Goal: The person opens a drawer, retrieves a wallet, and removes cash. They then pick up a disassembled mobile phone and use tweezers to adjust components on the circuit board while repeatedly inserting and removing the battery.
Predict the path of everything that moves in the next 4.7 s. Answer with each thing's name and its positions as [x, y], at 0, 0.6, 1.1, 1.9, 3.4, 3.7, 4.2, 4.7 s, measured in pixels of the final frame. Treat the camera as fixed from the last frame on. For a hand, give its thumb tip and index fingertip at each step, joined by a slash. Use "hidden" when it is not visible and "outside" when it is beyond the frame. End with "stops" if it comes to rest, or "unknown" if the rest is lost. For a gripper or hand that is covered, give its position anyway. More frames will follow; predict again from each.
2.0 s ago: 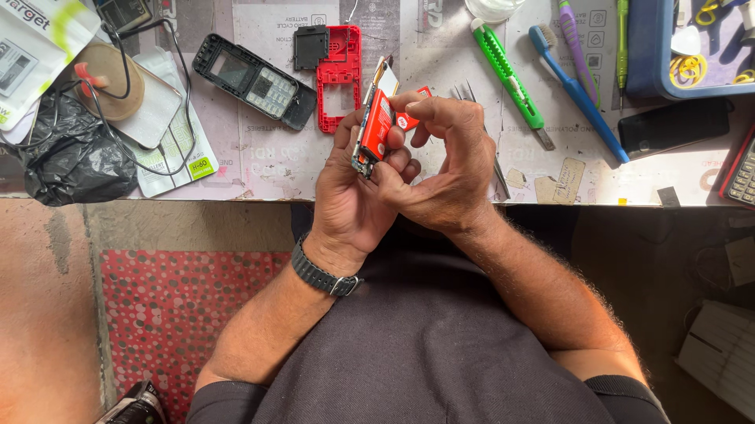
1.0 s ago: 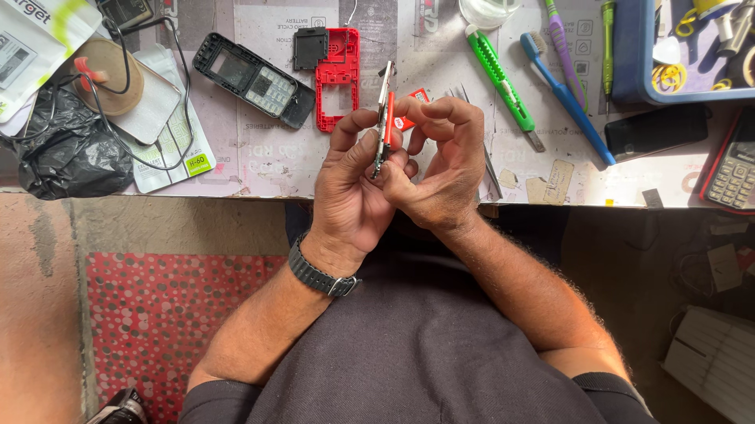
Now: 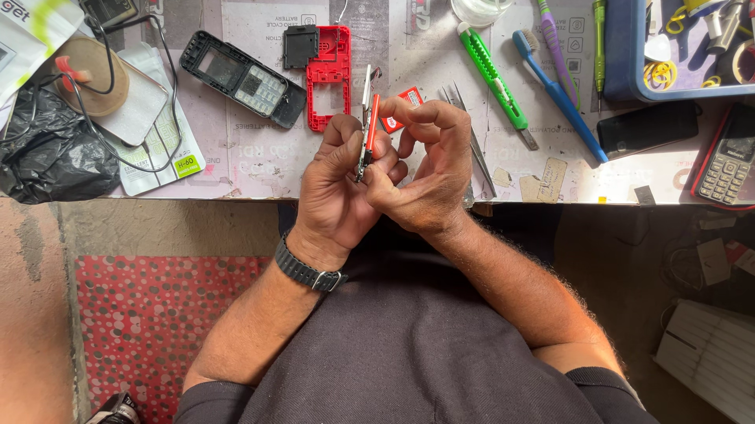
phone circuit board with screen: [365, 122] [359, 124] [355, 120] [377, 121] hidden [379, 119] stops
metal tweezers: [474, 144] [474, 144] [461, 124] [481, 155] [428, 168] stops
left hand: [351, 137]/[349, 148] [349, 137]/[342, 144] [355, 140]/[321, 139] [383, 144]/[343, 144] unknown
right hand: [379, 164]/[418, 111] [373, 165]/[399, 115] [459, 138]/[469, 104] [484, 152]/[468, 132] [420, 163]/[434, 152] stops

